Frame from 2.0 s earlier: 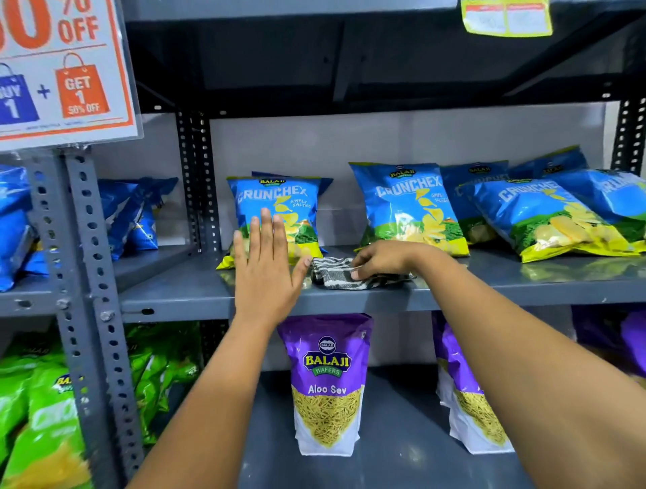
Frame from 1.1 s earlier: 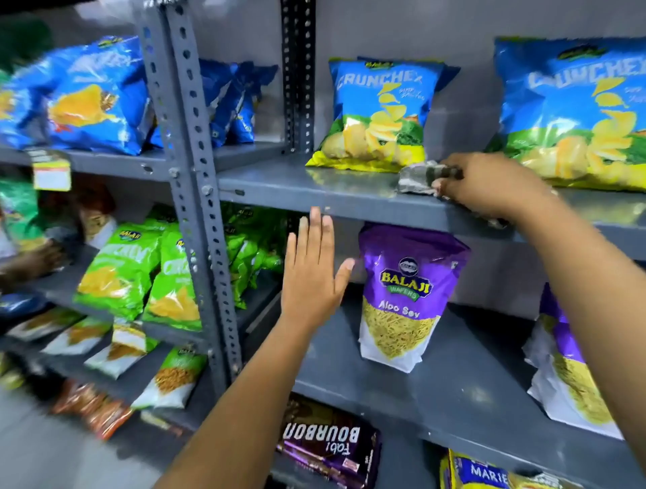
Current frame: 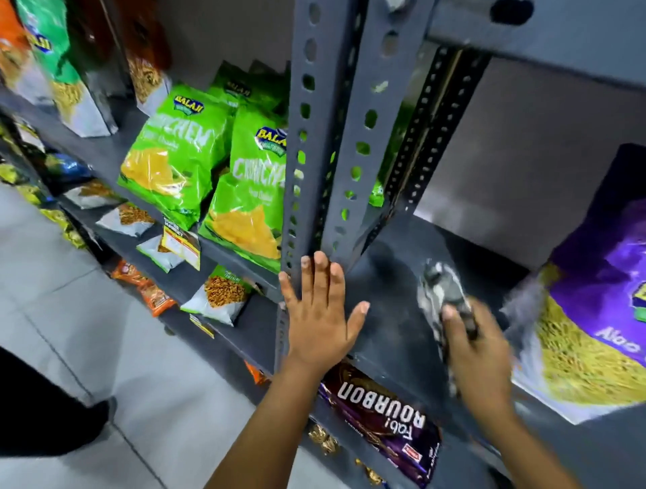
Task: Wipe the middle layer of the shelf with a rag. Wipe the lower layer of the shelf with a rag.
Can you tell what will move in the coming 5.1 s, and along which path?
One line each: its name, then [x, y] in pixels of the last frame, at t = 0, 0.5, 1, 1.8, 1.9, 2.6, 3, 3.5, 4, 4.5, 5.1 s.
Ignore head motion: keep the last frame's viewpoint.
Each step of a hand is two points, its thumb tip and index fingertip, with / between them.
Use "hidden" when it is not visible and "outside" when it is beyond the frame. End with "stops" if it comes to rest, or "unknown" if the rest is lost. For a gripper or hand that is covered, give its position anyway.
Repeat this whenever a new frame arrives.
black and white striped rag: [444, 300] [405, 256] [378, 290] [378, 289] [373, 321] [429, 389] [415, 380] [505, 456] outside outside outside
left hand: [362, 297]/[329, 257] [353, 282]/[321, 247] [353, 282]/[320, 245] [350, 290]/[319, 247] [351, 288]/[318, 245] [356, 296]/[318, 249] [407, 351]/[378, 297] [454, 354]/[433, 321] [490, 372]/[458, 327] [488, 369]/[460, 326] [493, 374]/[460, 329]
right hand: [443, 307]/[438, 302] [427, 258]/[416, 256] [384, 290]/[372, 285] [373, 292]/[364, 282] [359, 324]/[354, 316] [440, 391]/[417, 390] [419, 386]/[397, 374] [517, 470]/[493, 452] outside [623, 384]/[636, 353] outside

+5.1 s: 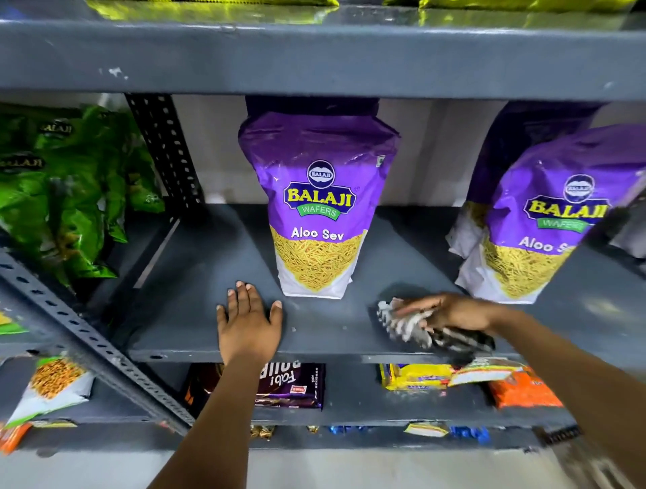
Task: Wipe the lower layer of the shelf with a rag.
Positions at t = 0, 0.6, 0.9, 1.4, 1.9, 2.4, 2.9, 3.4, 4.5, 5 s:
black and white striped rag: [424, 327] [415, 323] [359, 327] [398, 309] [426, 320] [562, 346] [624, 279] [569, 253] outside outside
left hand: [274, 300]/[245, 281] [273, 300]/[246, 280] [270, 301]/[247, 281] [268, 305]/[246, 282] [290, 318]/[267, 288] [439, 300]/[420, 271] [465, 301]/[425, 279] [467, 302]/[426, 282] [454, 302]/[429, 280] [451, 302]/[430, 277]
right hand: [417, 331]/[390, 313] [415, 324]/[385, 305] [358, 337]/[341, 303] [390, 317]/[396, 286] [424, 332]/[420, 294] [565, 355]/[541, 318] [635, 282]/[612, 261] [525, 250]/[524, 235] outside [631, 346]/[639, 323]

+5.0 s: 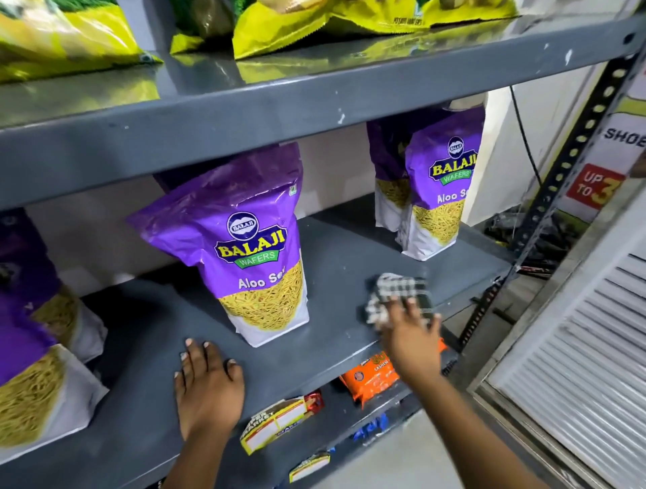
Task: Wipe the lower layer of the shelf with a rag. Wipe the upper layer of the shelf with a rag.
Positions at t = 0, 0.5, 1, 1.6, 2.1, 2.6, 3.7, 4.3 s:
black and white striped rag: [401, 299] [379, 281] [320, 250] [401, 288] [393, 323] [172, 428] hidden outside
left hand: [226, 361]/[203, 341] [226, 357]/[202, 338] [238, 372]/[224, 361] [236, 359]/[212, 341] [187, 424]/[181, 416] outside outside unknown
right hand: [387, 325]/[391, 300] [359, 294]/[366, 271] [300, 256]/[300, 245] [387, 293]/[387, 274] [360, 346]/[373, 332] outside/[141, 444] unknown

